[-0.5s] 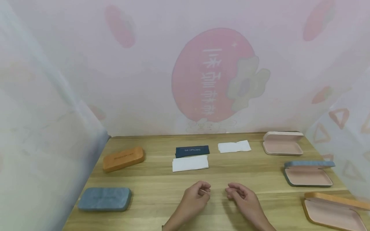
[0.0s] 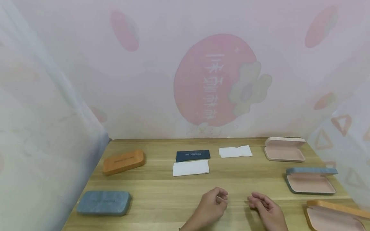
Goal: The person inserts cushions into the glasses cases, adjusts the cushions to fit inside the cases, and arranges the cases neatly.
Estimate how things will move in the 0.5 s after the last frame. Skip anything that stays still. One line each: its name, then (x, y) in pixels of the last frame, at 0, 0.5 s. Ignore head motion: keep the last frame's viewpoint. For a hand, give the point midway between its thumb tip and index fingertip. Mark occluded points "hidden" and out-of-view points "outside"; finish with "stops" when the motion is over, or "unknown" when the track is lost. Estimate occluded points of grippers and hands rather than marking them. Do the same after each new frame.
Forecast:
left hand: (220, 198) (235, 201)
right hand: (244, 193) (263, 197)

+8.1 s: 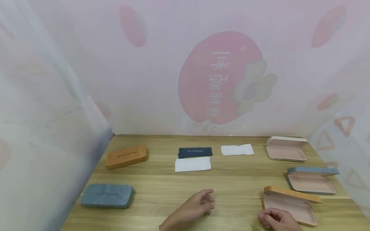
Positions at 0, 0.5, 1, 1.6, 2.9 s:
left hand: (206, 196) (193, 191) (184, 184) (173, 174) (170, 165)
right hand: (251, 213) (223, 206) (210, 192) (207, 173) (201, 161)

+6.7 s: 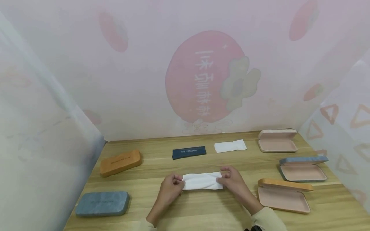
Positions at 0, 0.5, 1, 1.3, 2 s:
white folded cloth cushion: (202, 181) (213, 190) (225, 195) (233, 198) (255, 199)
left hand: (178, 180) (188, 186) (198, 190) (206, 193) (226, 194)
right hand: (211, 173) (220, 182) (234, 188) (242, 191) (265, 193)

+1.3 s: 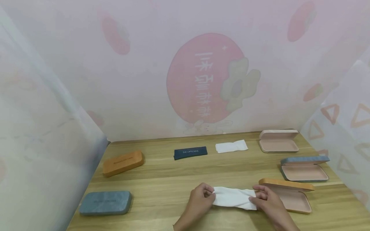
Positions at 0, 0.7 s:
white folded cloth cushion: (234, 198) (256, 199)
left hand: (207, 193) (227, 194)
right hand: (243, 191) (266, 193)

